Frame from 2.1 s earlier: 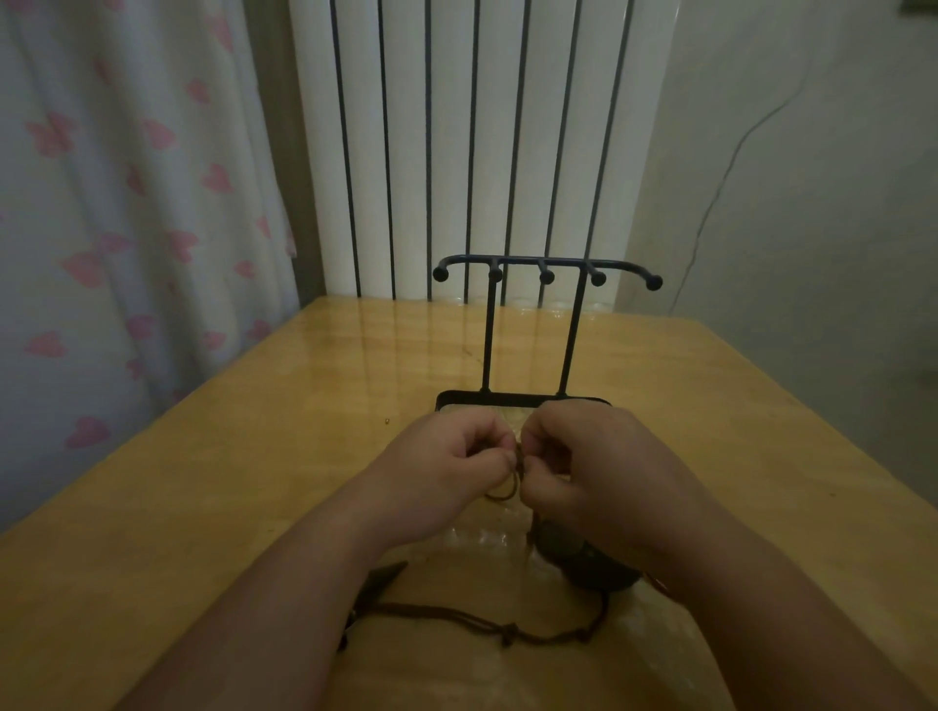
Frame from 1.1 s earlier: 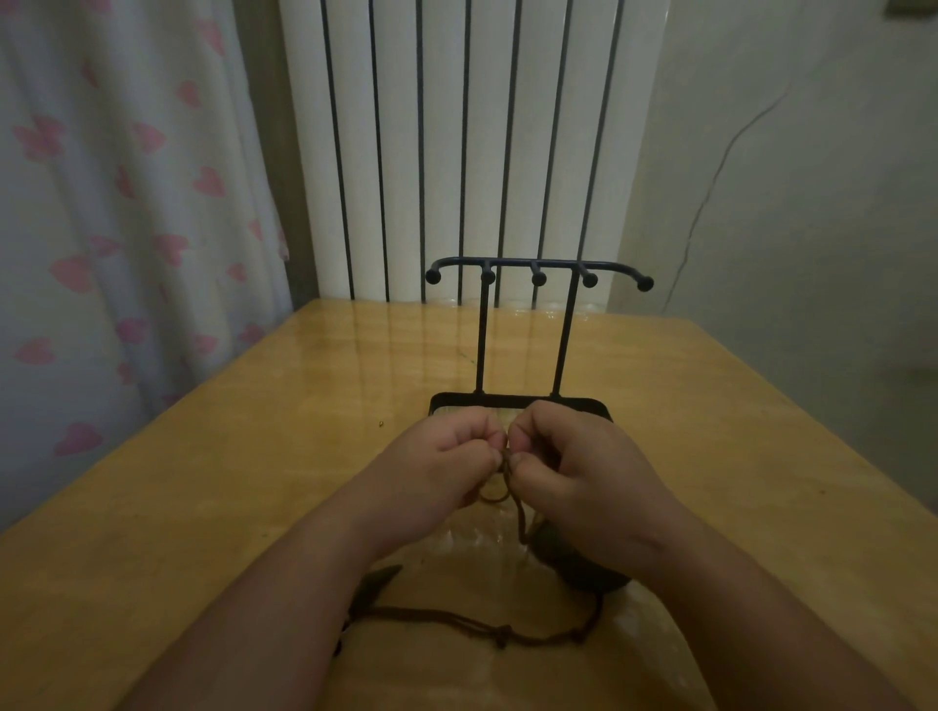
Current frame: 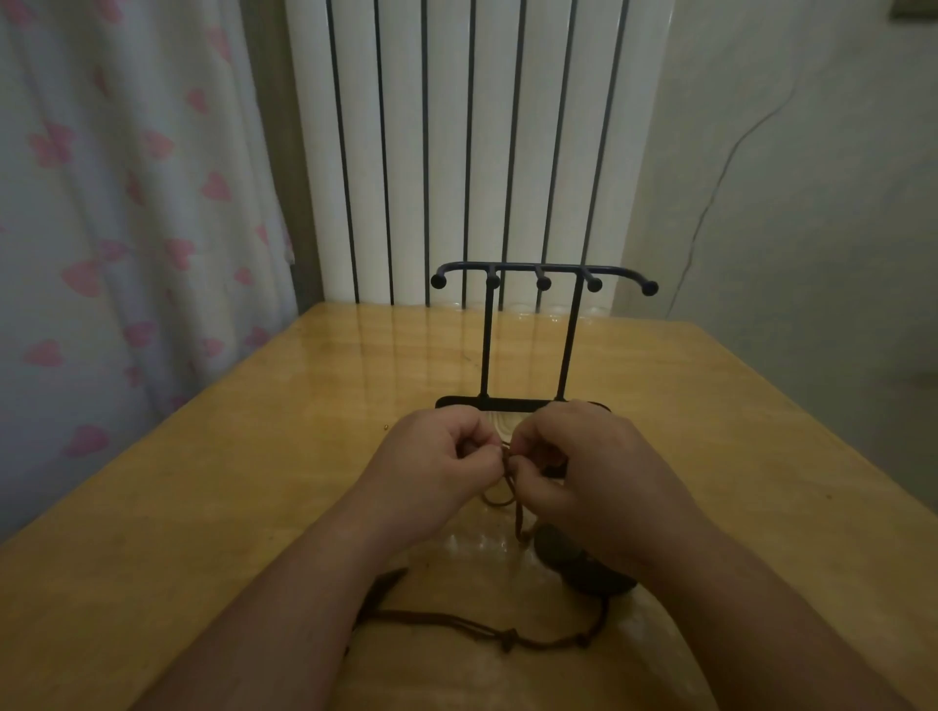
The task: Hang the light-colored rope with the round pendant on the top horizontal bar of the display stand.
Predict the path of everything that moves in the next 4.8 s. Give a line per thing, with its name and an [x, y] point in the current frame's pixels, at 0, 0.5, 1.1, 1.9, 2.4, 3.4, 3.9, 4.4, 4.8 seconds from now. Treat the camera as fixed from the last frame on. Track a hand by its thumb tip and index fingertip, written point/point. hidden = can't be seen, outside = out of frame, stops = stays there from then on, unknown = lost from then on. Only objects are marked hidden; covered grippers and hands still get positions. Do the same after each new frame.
left hand: [500, 447]/[504, 462] [508, 453]/[514, 467] [510, 459]/[514, 472] [513, 470]/[514, 485] [505, 454]/[516, 471] [511, 451]/[513, 467] [497, 438]/[506, 457] stops
right hand: [500, 459]/[499, 454] [505, 463]/[511, 463] [503, 468]/[510, 470] [502, 476]/[514, 476] [507, 458]/[511, 465] [502, 461]/[508, 459] [511, 448]/[511, 451] [519, 449]/[519, 451] [516, 432]/[515, 444]

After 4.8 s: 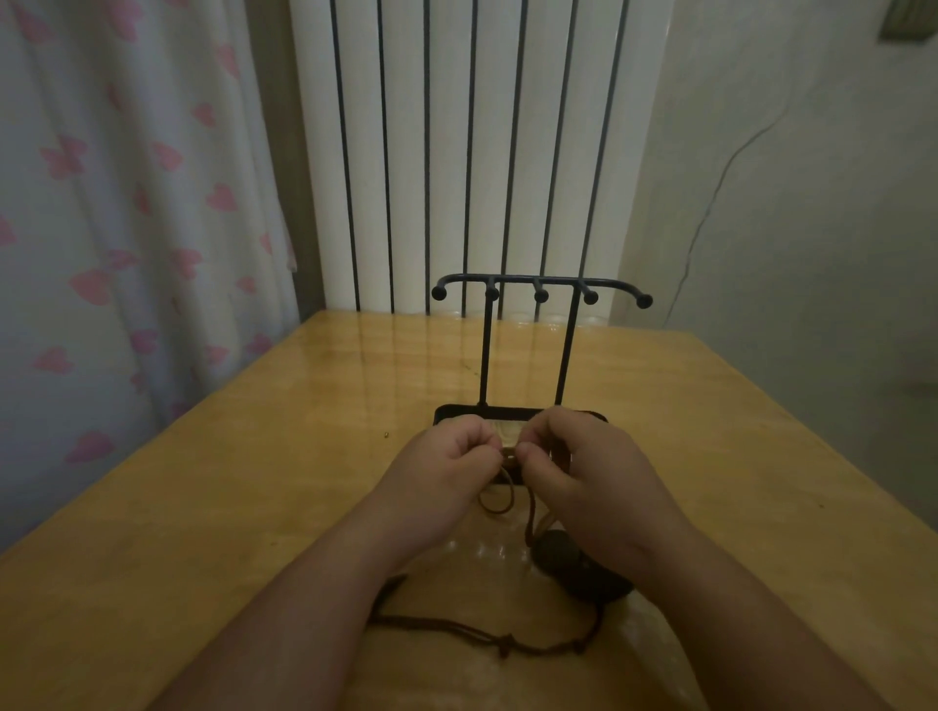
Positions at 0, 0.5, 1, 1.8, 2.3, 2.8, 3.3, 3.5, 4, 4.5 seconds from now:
light brown cord necklace with round pendants: [536, 532] [541, 529] [549, 521] [542, 514] [542, 512] [545, 512] [547, 512] stops
left hand: [498, 448]/[506, 466] [507, 439]/[521, 460] [502, 435]/[516, 455] [449, 411]/[450, 395] [443, 413]/[461, 395] [481, 434]/[516, 425] [528, 456]/[547, 458] [526, 463]/[542, 474] [509, 438]/[523, 442] [517, 484]/[536, 453]
right hand: [514, 441]/[513, 452] [521, 425]/[514, 437] [533, 425]/[529, 395] [557, 404]/[542, 437] [532, 432]/[524, 458] [555, 414]/[530, 402] [553, 413]/[531, 400] [566, 404]/[543, 387] [522, 424]/[522, 439] [555, 396]/[533, 423]

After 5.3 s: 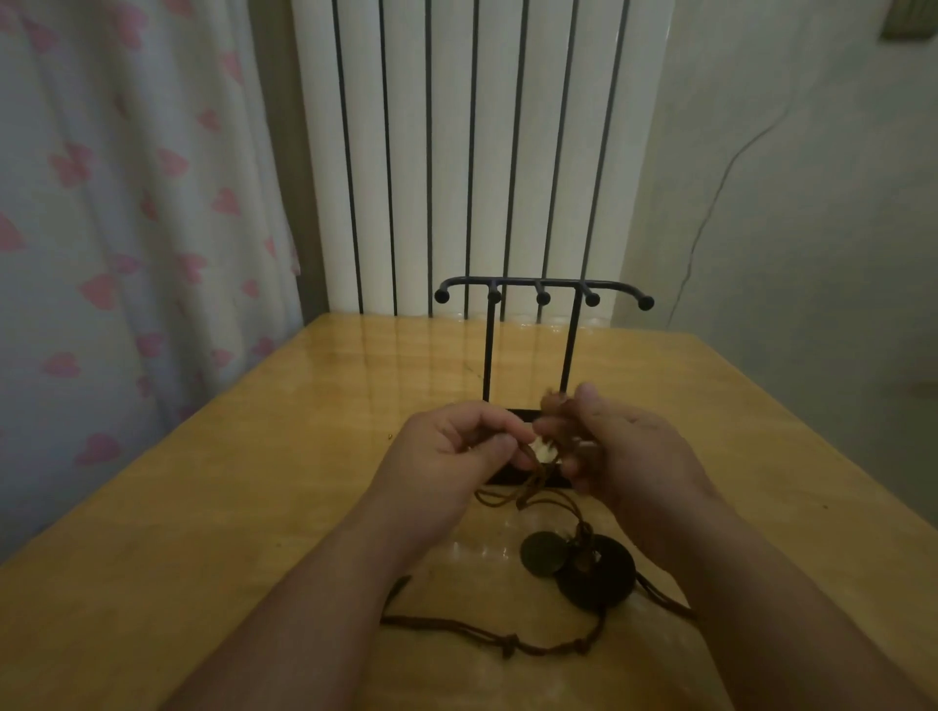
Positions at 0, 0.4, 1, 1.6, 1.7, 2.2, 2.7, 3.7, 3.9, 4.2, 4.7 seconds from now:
light brown cord necklace with round pendants: [554, 513] [551, 516] [547, 523] [551, 527] [551, 527] [549, 530] [547, 531] stops
left hand: [508, 437]/[536, 434] [492, 418]/[515, 405] [437, 389]/[454, 372] [468, 426]/[481, 406] [482, 426]/[493, 417] [534, 448]/[543, 424] [512, 437]/[530, 443] [510, 445]/[527, 447] [514, 446]/[532, 449] [507, 437]/[523, 441] [492, 428]/[501, 410]
right hand: [578, 388]/[539, 413] [549, 465]/[511, 436] [531, 465]/[507, 460] [545, 450]/[534, 470] [544, 447]/[531, 466] [547, 432]/[527, 459] [532, 441]/[523, 430] [516, 454]/[518, 452] [520, 454]/[524, 457] [520, 456]/[515, 450] [517, 461]/[523, 464]

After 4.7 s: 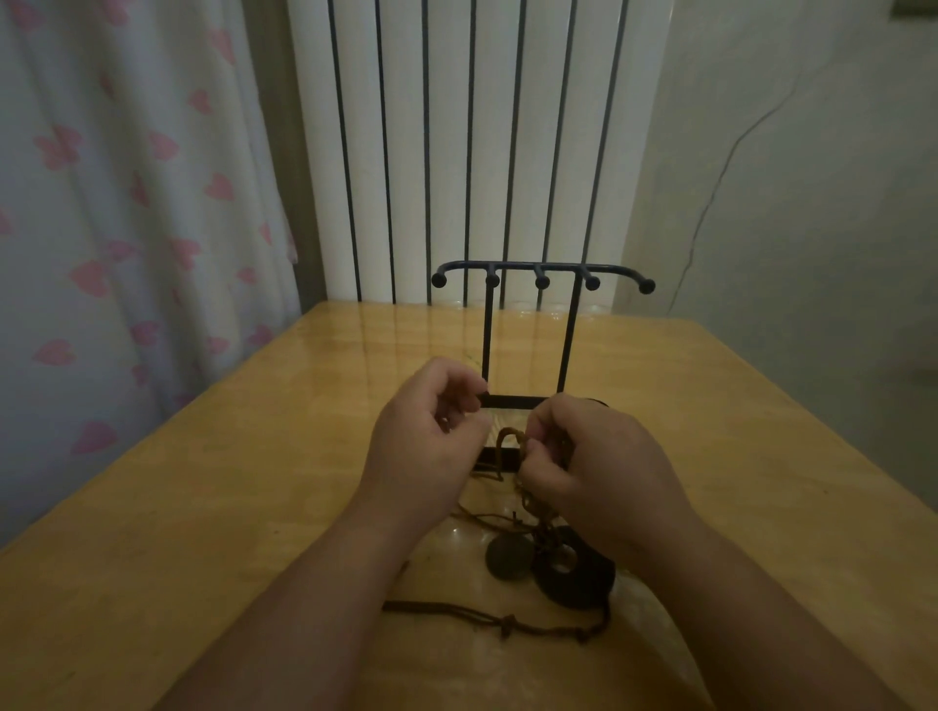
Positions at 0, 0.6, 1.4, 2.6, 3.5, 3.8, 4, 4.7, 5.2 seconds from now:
left hand: [489, 413]/[498, 395] [521, 440]/[529, 446] [516, 449]/[524, 456] [510, 435]/[524, 435] [510, 432]/[517, 440] [514, 435]/[518, 442] [508, 440]/[515, 449] [509, 445]/[513, 459] [505, 441]/[510, 455]
right hand: [515, 447]/[520, 450] [513, 448]/[522, 446] [510, 458]/[521, 453] [525, 437]/[524, 430] [515, 435]/[511, 438] [514, 437]/[509, 441] stops

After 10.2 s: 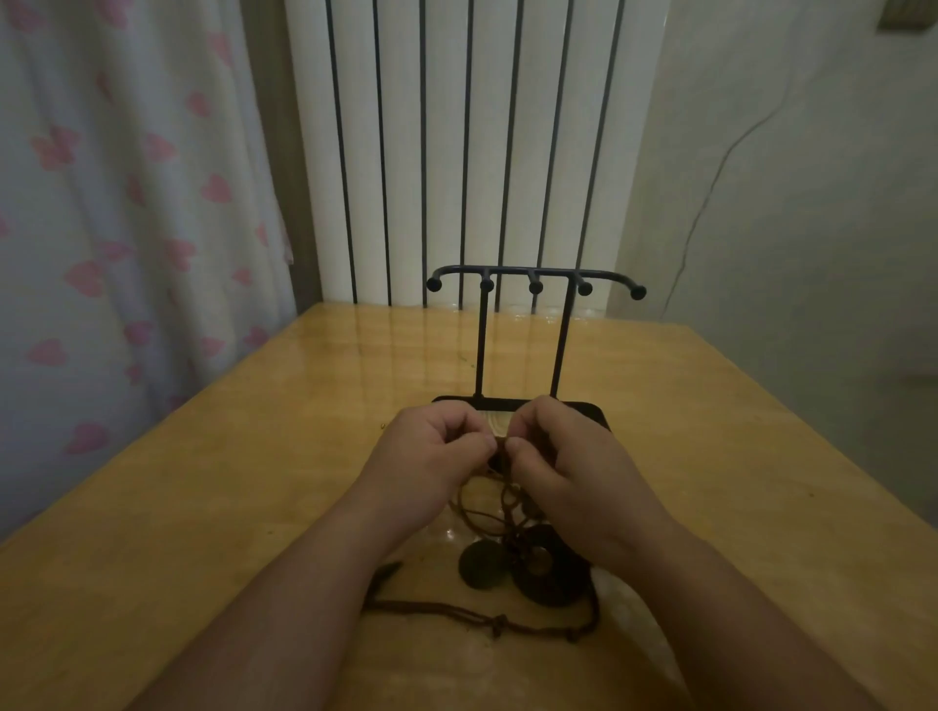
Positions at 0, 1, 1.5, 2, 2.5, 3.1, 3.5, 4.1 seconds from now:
light brown cord necklace with round pendants: [516, 525] [515, 518] [516, 516] [515, 516] [514, 516] [488, 486] stops
left hand: [493, 436]/[500, 451] [493, 430]/[501, 442] [504, 432]/[514, 433] [501, 433]/[508, 435] [490, 427]/[507, 432] [462, 402]/[482, 408] [478, 410]/[489, 417] [464, 417]/[480, 424]
right hand: [504, 438]/[500, 440] [518, 430]/[508, 433] [515, 430]/[510, 431] [516, 425]/[506, 419] [534, 430]/[528, 416] [517, 437]/[512, 440] [516, 430]/[511, 416] [560, 422]/[565, 411]

